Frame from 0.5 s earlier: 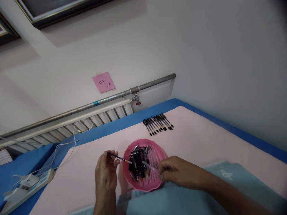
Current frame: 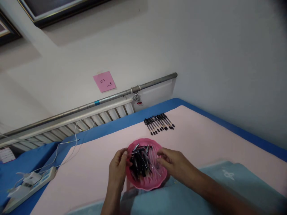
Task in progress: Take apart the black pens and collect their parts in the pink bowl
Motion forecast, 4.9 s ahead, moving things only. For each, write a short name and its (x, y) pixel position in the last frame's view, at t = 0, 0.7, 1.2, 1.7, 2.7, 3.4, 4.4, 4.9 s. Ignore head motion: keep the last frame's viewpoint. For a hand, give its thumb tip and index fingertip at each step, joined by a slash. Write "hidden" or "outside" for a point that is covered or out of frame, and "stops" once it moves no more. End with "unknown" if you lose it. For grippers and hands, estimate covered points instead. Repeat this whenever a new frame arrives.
black pen with clear barrel: (169, 120) (169, 120) (169, 120) (169, 120) (154, 120) (139, 163) (144, 162) (147, 162)
black pen cap: hidden hidden hidden hidden hidden (128, 150) (124, 153) (122, 156)
left hand: (128, 151)/(129, 150) (134, 165)/(133, 166) (130, 165)/(131, 166) (136, 159)/(137, 160) (128, 148)/(128, 145) (130, 148)/(133, 150) (124, 149)/(128, 147) (125, 151)/(126, 148)
right hand: (158, 158)/(156, 159) (161, 159)/(159, 164) (160, 159)/(159, 165) (177, 131)/(174, 133) (162, 125)/(160, 126) (151, 170)/(151, 172) unknown

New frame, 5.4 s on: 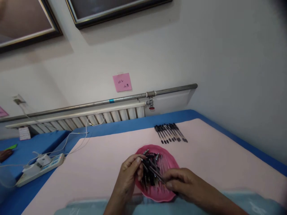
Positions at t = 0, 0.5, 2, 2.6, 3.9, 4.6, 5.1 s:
black pen with clear barrel: (157, 174) (158, 179) (164, 172) (155, 179) (159, 174) (171, 161) (171, 161)
black ink refill: hidden hidden (129, 157) (142, 164) hidden hidden hidden
left hand: (142, 158)/(146, 159) (138, 157)/(140, 155) (118, 149)/(118, 155) (139, 154)/(140, 160) (132, 153)/(131, 158) (147, 164)/(146, 166) (144, 167)/(142, 164)
right hand: (167, 187)/(164, 189) (163, 184)/(163, 193) (168, 173)/(173, 179) (161, 182)/(163, 186) (167, 182)/(171, 188) (174, 166)/(178, 172) (175, 165)/(178, 171)

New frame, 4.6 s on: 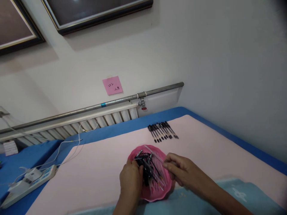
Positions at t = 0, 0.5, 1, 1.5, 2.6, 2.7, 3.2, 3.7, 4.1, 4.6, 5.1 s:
black pen with clear barrel: (159, 158) (159, 158) (163, 149) (169, 149) (162, 154) (162, 158) (161, 162) (167, 163) (172, 154) (159, 161) (158, 165)
left hand: (140, 164)/(139, 166) (138, 167)/(136, 165) (134, 157)/(134, 167) (130, 163)/(132, 164) (165, 172)/(165, 183) (162, 168)/(166, 182) (165, 173)/(161, 183) (169, 182)/(168, 185) (160, 174)/(159, 184) (141, 166)/(142, 169) (151, 173)/(148, 162)
right hand: (164, 162)/(167, 168) (164, 162)/(167, 167) (167, 154)/(170, 161) (171, 150)/(174, 158) (161, 165)/(165, 170) (162, 165)/(163, 170) (160, 169)/(163, 174) (166, 170)/(162, 173) (172, 155)/(174, 160) (165, 169)/(167, 176) (162, 170)/(160, 173)

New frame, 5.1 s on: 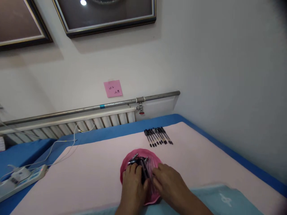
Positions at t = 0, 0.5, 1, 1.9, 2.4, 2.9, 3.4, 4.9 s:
black pen with clear barrel: (167, 136) (167, 136) (167, 132) (146, 193) (154, 178) (144, 184) (141, 185) (140, 183)
black pen cap: hidden hidden (162, 123) (111, 156) (123, 166) hidden hidden hidden
left hand: (145, 177)/(142, 166) (134, 168)/(134, 161) unknown
right hand: (156, 174)/(154, 177) (172, 138)/(170, 137) (170, 136)/(167, 138) (153, 197)/(150, 195) (155, 181)/(156, 181) (150, 189)/(147, 194) (142, 185)/(143, 194) unknown

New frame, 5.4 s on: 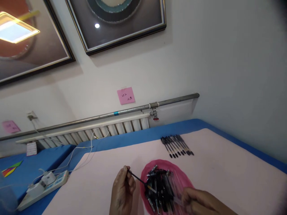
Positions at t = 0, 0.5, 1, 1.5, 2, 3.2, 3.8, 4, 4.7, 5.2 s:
black pen with clear barrel: (172, 205) (177, 205) (169, 185) (171, 191) (165, 196) (179, 180) (181, 182) (180, 183) (181, 191) (180, 182)
black ink refill: (141, 181) (158, 192) hidden hidden hidden hidden hidden hidden hidden hidden
left hand: (129, 166)/(130, 169) (151, 175)/(153, 186) (154, 186)/(154, 191) (159, 183)/(163, 183) (155, 178)/(156, 190) (180, 202)/(181, 208) (183, 202)/(178, 214) (176, 195)/outside (172, 200)/outside (182, 207)/(173, 208)

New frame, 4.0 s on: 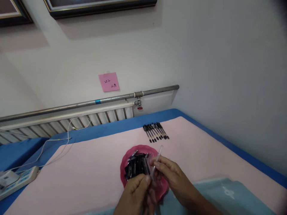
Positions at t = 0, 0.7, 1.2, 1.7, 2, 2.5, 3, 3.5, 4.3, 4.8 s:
black pen with clear barrel: (156, 162) (156, 169) (156, 162) (158, 164) (154, 168) hidden hidden hidden hidden hidden
black pen with clear barrel: (164, 131) (164, 131) (164, 131) (164, 131) (164, 131) (164, 131) (157, 128) (150, 186) (142, 183) (141, 182)
black pen cap: hidden hidden hidden hidden hidden hidden (151, 120) (111, 158) hidden hidden
left hand: (152, 173)/(154, 190) (147, 178)/(150, 192) (156, 182)/(148, 183) (144, 172)/(143, 184) (139, 170)/(140, 169) (140, 173)/(142, 174) (133, 161)/(135, 161) (117, 156)/(121, 161) (129, 161)/(134, 162) (129, 160)/(133, 161)
right hand: (153, 161)/(152, 168) (155, 164)/(151, 165) (154, 159)/(150, 162) (156, 158)/(153, 157) (154, 166)/(151, 158) (168, 133)/(167, 132) (164, 134)/(160, 135) (162, 193)/(158, 190) (156, 195)/(153, 198) (145, 194)/(148, 198)

